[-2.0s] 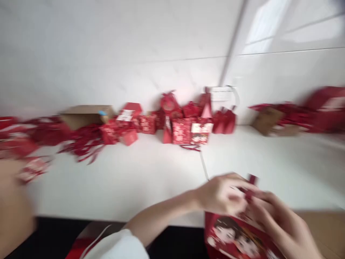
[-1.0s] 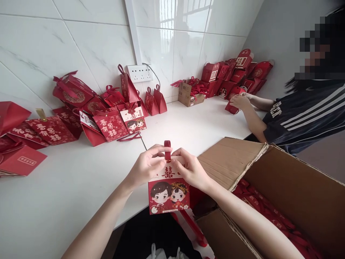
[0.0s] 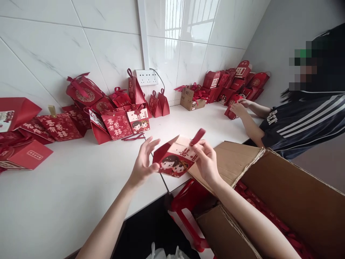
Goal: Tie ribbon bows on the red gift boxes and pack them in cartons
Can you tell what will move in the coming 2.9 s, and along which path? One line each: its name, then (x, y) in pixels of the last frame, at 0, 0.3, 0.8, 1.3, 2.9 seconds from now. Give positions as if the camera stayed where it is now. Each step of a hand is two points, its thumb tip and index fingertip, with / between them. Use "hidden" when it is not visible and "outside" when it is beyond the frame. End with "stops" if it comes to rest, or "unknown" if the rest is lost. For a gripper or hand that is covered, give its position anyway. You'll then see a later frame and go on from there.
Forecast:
red gift box with cartoon couple: (176, 158) (179, 162) (168, 156) (185, 165) hidden
left hand: (164, 164)/(156, 139) (176, 181)/(159, 151) (148, 155)/(157, 148) (158, 172)/(164, 159) (214, 190)/(222, 190)
right hand: (193, 146)/(194, 149) (203, 145)/(203, 146) (194, 146)/(190, 149) (198, 139)/(191, 150) unknown

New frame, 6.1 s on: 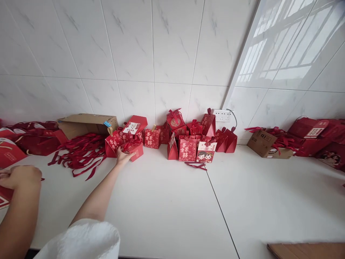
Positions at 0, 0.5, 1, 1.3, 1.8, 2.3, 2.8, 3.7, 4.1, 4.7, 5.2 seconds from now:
small red square gift box with ribbon: (134, 150) (184, 210) (189, 213) (188, 212) (187, 210) (194, 218) (194, 222) (192, 216) (193, 215) stops
left hand: (136, 151)/(122, 145) (178, 225)/(179, 188) (170, 203)/(168, 212) (174, 202)/(173, 210) (151, 188)/(152, 194) (169, 158)/(176, 159) (148, 147)/(148, 165) (188, 205)/(191, 207) (189, 204)/(191, 207) stops

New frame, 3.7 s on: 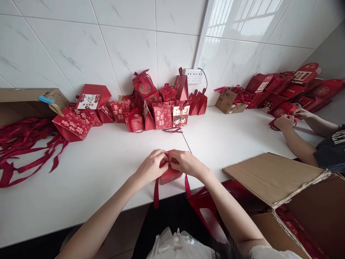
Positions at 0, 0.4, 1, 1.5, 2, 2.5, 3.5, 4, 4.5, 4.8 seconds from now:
left hand: (166, 163)/(169, 163) (166, 162)/(168, 163) (168, 162)/(170, 163) (168, 161)/(170, 163) (168, 162)/(171, 163) (168, 161)/(170, 162) (154, 147)/(158, 150) (145, 145)/(149, 146) (127, 136)/(134, 138) (133, 126)/(137, 128)
right hand: (172, 163)/(171, 165) (176, 164)/(175, 164) (176, 164)/(177, 165) (176, 164)/(177, 165) (176, 162)/(176, 165) (176, 161)/(176, 165) (177, 164)/(177, 166) (175, 155)/(173, 161) (179, 146)/(181, 151) (183, 141)/(182, 141)

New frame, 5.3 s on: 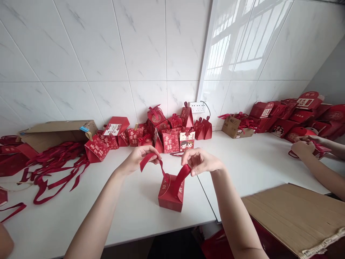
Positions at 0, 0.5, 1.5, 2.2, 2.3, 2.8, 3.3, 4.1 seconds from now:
small red square gift box with ribbon: (171, 193) (168, 180) (164, 174) (163, 176) (163, 176) (163, 177) (165, 178) (172, 186)
left hand: (159, 156)/(158, 156) (163, 142)/(165, 151) (175, 153)/(177, 155) (172, 143)/(175, 152) (172, 144)/(175, 152) (174, 149)/(178, 153) (173, 152)/(178, 155) (140, 165)/(139, 166)
right hand: (193, 177)/(184, 167) (181, 161)/(182, 158) (173, 153)/(182, 153) (174, 162)/(173, 164) (172, 164)/(171, 165) (179, 161)/(183, 158) (181, 163)/(177, 154) (215, 182)/(225, 174)

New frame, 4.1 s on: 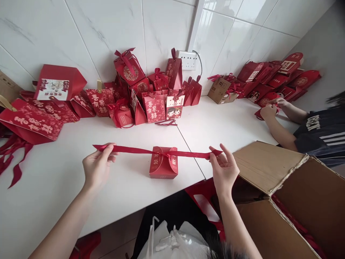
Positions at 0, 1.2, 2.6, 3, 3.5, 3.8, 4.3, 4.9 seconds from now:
left hand: (116, 144)/(115, 145) (153, 159)/(143, 165) (152, 161)/(155, 165) (166, 152)/(170, 156) (167, 148)/(161, 148) (160, 154)/(161, 157) (165, 156)/(166, 160) (162, 154)/(165, 164)
right hand: (211, 152)/(220, 143) (178, 161)/(183, 165) (169, 156)/(165, 155) (167, 157)/(165, 158) (164, 158)/(171, 155) (167, 157)/(172, 157) (168, 156)/(172, 158) (168, 162)/(170, 162)

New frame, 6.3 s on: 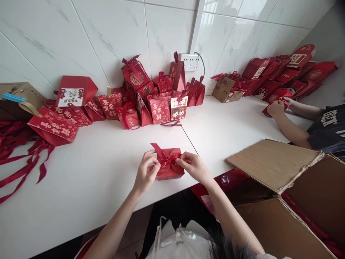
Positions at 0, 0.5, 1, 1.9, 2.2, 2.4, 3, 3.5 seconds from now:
small red square gift box with ribbon: (170, 164) (172, 165) (173, 167) (172, 167) (173, 167) (173, 167) (173, 167) (160, 171)
left hand: (158, 163)/(158, 170) (158, 164)/(154, 171) (170, 162)/(169, 163) (170, 163)/(173, 163) (171, 162)/(173, 165) (172, 162)/(174, 164) (172, 163)/(174, 163) (138, 155)/(127, 143)
right hand: (176, 159)/(182, 165) (183, 159)/(188, 164) (163, 148)/(166, 148) (173, 141)/(176, 146) (155, 151)/(161, 153) (155, 150)/(162, 151) (156, 144)/(161, 145) (196, 154)/(188, 168)

